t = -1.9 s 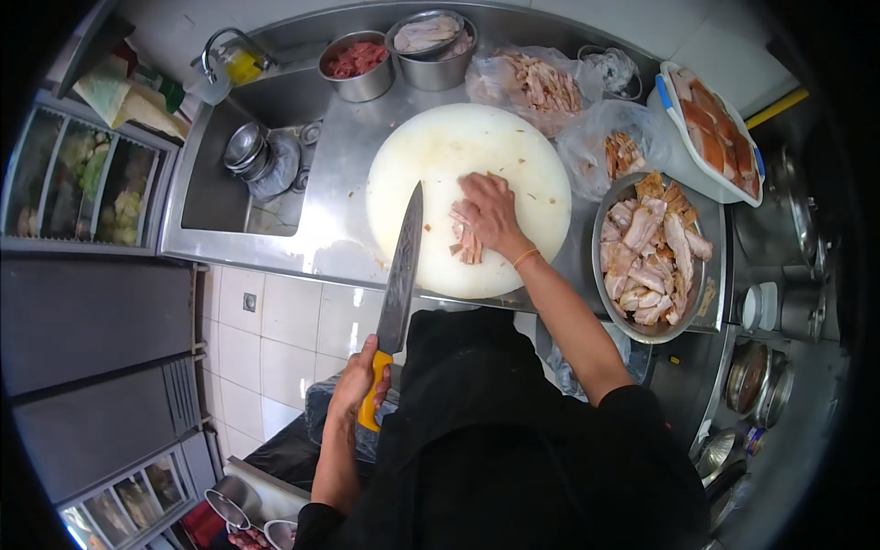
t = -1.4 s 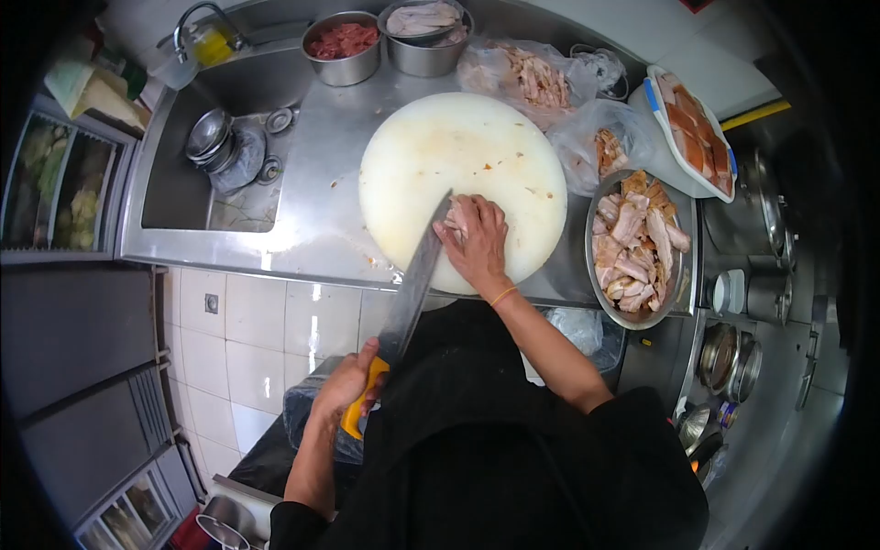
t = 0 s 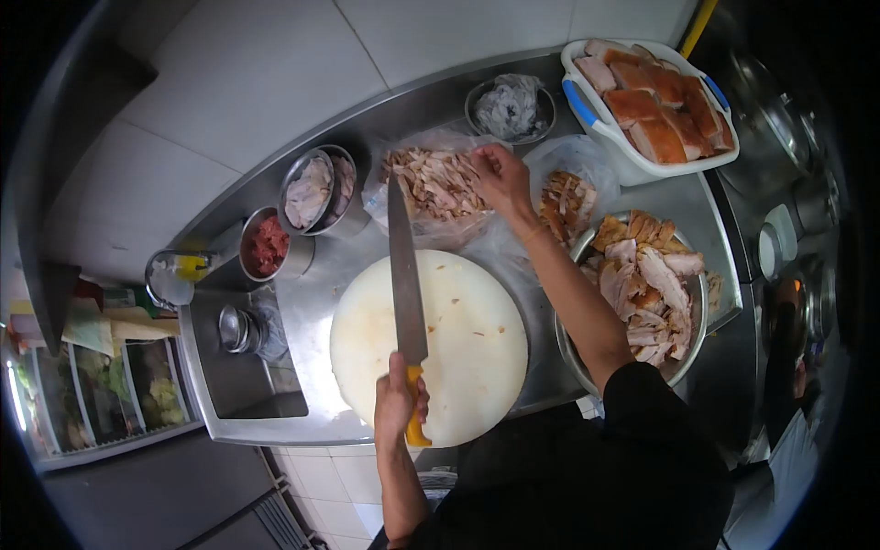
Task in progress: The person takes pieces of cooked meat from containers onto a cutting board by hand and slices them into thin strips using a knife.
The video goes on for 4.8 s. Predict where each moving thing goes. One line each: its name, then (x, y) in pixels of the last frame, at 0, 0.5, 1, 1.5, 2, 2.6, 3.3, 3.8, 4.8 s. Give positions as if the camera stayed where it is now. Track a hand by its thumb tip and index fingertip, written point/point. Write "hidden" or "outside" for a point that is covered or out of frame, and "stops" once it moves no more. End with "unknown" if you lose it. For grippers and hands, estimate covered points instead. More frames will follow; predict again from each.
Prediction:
yellow-handled knife: (408, 313) (369, 405) (374, 423) (414, 423) (448, 417) (436, 427) (428, 440) (423, 460) (449, 457)
flat brown piece of cooked meat: hidden hidden hidden hidden (635, 304) (623, 315) (606, 331) (480, 393) (456, 412)
left hand: (390, 351)/(420, 389) (360, 441)/(393, 461) (361, 450)/(385, 471) (405, 452)/(432, 470) (439, 451)/(467, 467) (431, 462)/(458, 474) (422, 472)/(446, 490) (422, 495)/(442, 511) (443, 508)/(447, 520)
right hand: (472, 160)/(471, 157) (422, 343)/(426, 343) (643, 338)/(665, 311) (654, 298)/(655, 289) (637, 324)/(643, 303) (670, 271)/(666, 265) (602, 362)/(593, 333) (493, 382)/(479, 365) (469, 403)/(457, 399)

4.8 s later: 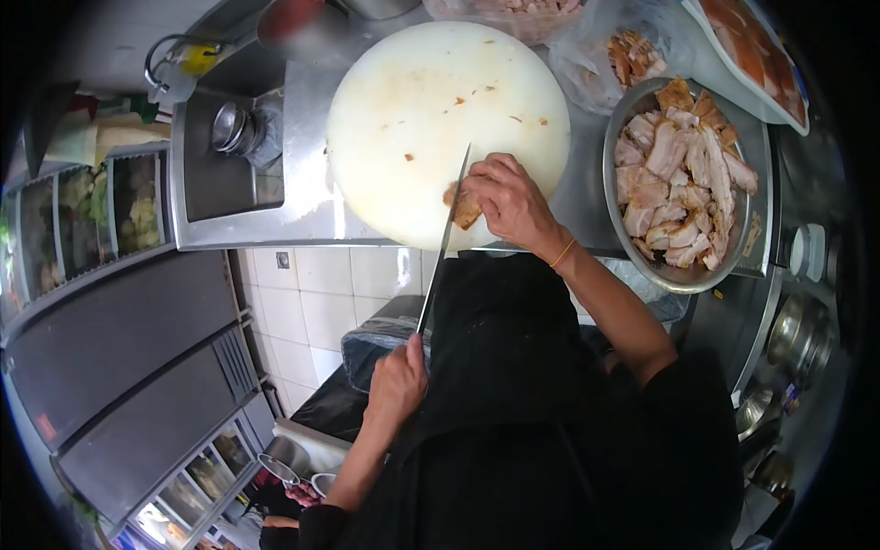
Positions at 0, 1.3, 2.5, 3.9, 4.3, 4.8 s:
yellow-handled knife: (439, 268) (456, 229) (465, 217) (403, 281) (422, 236) (489, 53)
flat brown piece of cooked meat: (465, 205) (465, 201) (469, 192) (431, 168) (451, 113) outside
left hand: (413, 334)/(413, 358) (429, 303)/(430, 331) (439, 284)/(437, 314) (372, 308)/(382, 351) (386, 261)/(392, 310) (458, 64)/(467, 119)
right hand: (484, 198)/(472, 186) (488, 189)/(484, 177) (501, 181)/(497, 177) (419, 182)/(435, 153) (444, 128)/(452, 105) outside

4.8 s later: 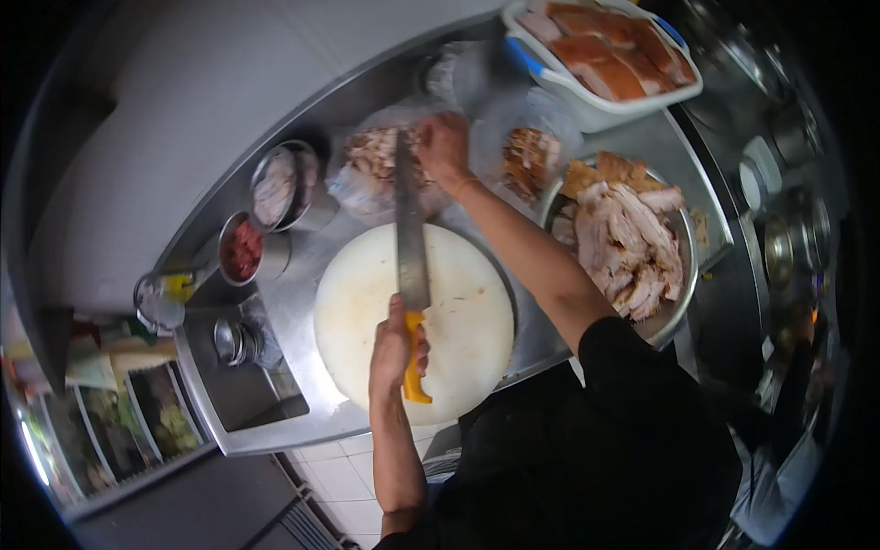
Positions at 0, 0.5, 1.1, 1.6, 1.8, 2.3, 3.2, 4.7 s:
yellow-handled knife: (411, 268) (381, 355) (394, 399) (381, 432) (392, 429) (428, 434) (437, 416) (457, 406)
thin tan piece of cooked meat: hidden hidden hidden (625, 269) (577, 318) (449, 372) (447, 372) (443, 366)
left hand: (393, 293)/(420, 332) (367, 394)/(401, 418) (383, 432)/(413, 453) (375, 462)/(409, 472) (388, 461)/(422, 474) (434, 482)/(455, 498) (441, 478)/(454, 491) (461, 462)/(470, 480)
right hand: (419, 130)/(418, 123) (574, 226)/(568, 217) (586, 307)/(579, 269) (628, 271)/(624, 251) (579, 304)/(572, 295) (450, 352)/(435, 344) (450, 361)/(445, 356) (466, 369)/(462, 366)

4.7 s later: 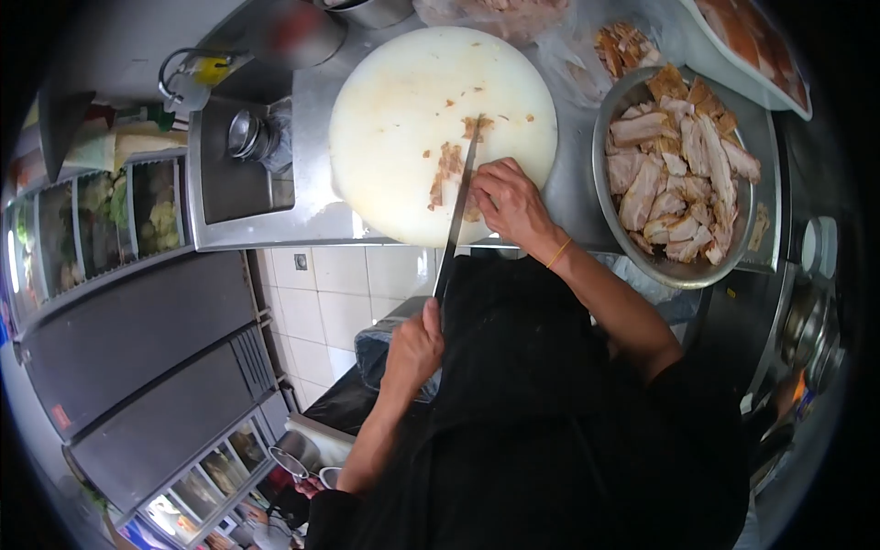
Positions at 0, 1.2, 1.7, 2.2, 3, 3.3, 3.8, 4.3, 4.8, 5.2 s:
yellow-handled knife: (454, 234) (392, 279) (420, 260) (448, 74) (387, 168) (386, 181) (369, 230) (408, 230) (390, 244) (417, 265)
thin tan piece of cooked meat: (458, 179) (443, 171) (435, 144) outside hidden hidden hidden hidden hidden hidden
thick golden-skinned chunk of meat: hidden hidden hidden hidden hidden hidden (644, 179) (659, 187) (486, 166) (485, 172)
left hand: (430, 301)/(429, 332) (368, 312)/(388, 353) (391, 285)/(401, 329) (416, 95)/(427, 155) (355, 204)/(378, 246) (354, 216)/(374, 257) (346, 263)/(375, 297) (385, 267)/(409, 305) (374, 288)/(407, 325) (403, 322)/(418, 360)
right hand: (481, 193)/(478, 188) (456, 158)/(453, 131) (433, 156)/(434, 134) outside (666, 84)/(671, 67) (686, 170)/(715, 155) (629, 191)/(654, 192) (656, 184)/(660, 184) (520, 194)/(498, 180) (502, 174)/(477, 139)

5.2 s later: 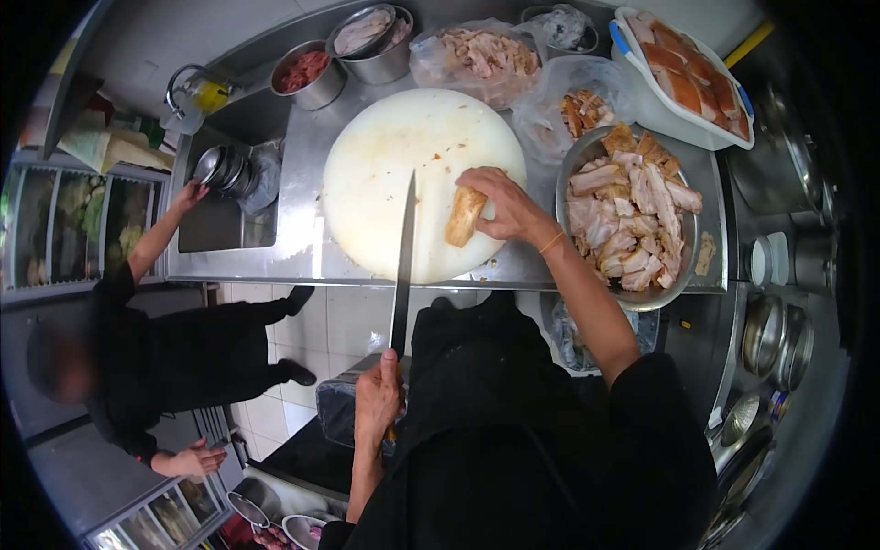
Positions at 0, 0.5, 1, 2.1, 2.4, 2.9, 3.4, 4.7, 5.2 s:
yellow-handled knife: (401, 296) (411, 301) (417, 322) (434, 294) (440, 297) (439, 304) (446, 269) (460, 250) (452, 293)
thick golden-skinned chunk of meat: (465, 216) (454, 234) (451, 239) (459, 225) (459, 228) (463, 232) (461, 210) stops
left hand: (388, 348)/(400, 389) (389, 356)/(394, 385) (394, 391)/(392, 418) (415, 364)/(413, 394) (423, 365)/(417, 394) (417, 379)/(415, 406) (425, 337)/(422, 368) (436, 311)/(428, 341) (427, 358)/(422, 389)
right hand: (479, 218)/(460, 186) (456, 242)/(454, 225) (455, 242)/(452, 229) (470, 231)/(466, 215) (469, 231)/(465, 217) (475, 225)/(473, 212) (485, 223)/(480, 210) (485, 225)/(485, 218) (488, 224)/(489, 217)

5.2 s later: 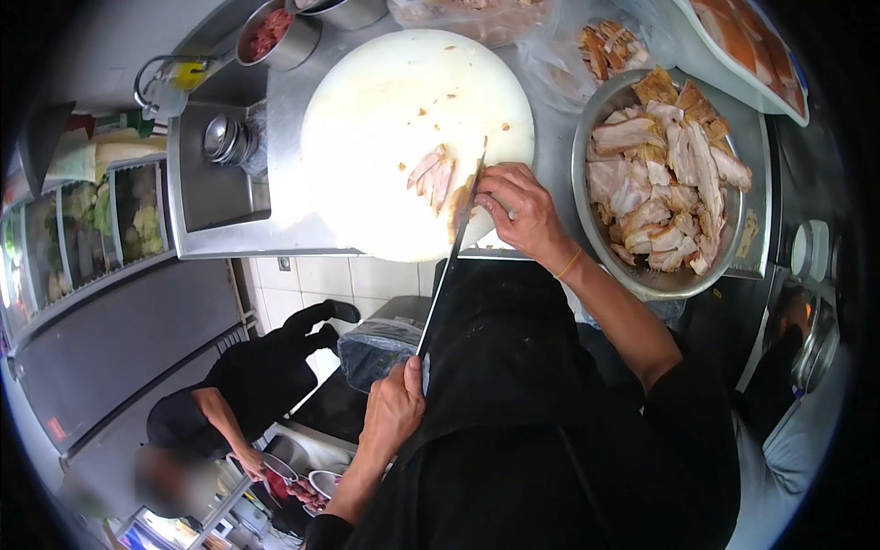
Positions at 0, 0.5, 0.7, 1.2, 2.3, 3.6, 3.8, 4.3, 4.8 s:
yellow-handled knife: (445, 275) (422, 228) (383, 245) (349, 254) (377, 261) (372, 256) (367, 256) stops
thick golden-skinned chunk of meat: (448, 186) (445, 178) (436, 184) (431, 186) (436, 171) (442, 186) (442, 182) (427, 182) (429, 180)
left hand: (414, 353)/(414, 378) (392, 313)/(391, 343) (365, 320)/(368, 347) (334, 316)/(355, 340) (366, 327)/(375, 353) (361, 325)/(374, 352) (357, 327)/(375, 352) stops
right hand: (484, 196)/(485, 188) (476, 171)/(478, 164) (449, 147)/(436, 130) (415, 173)/(406, 171) (384, 184)/(378, 178) (407, 160)/(414, 152) (405, 150)/(406, 140) (399, 176)/(382, 164) (397, 188)/(387, 181)

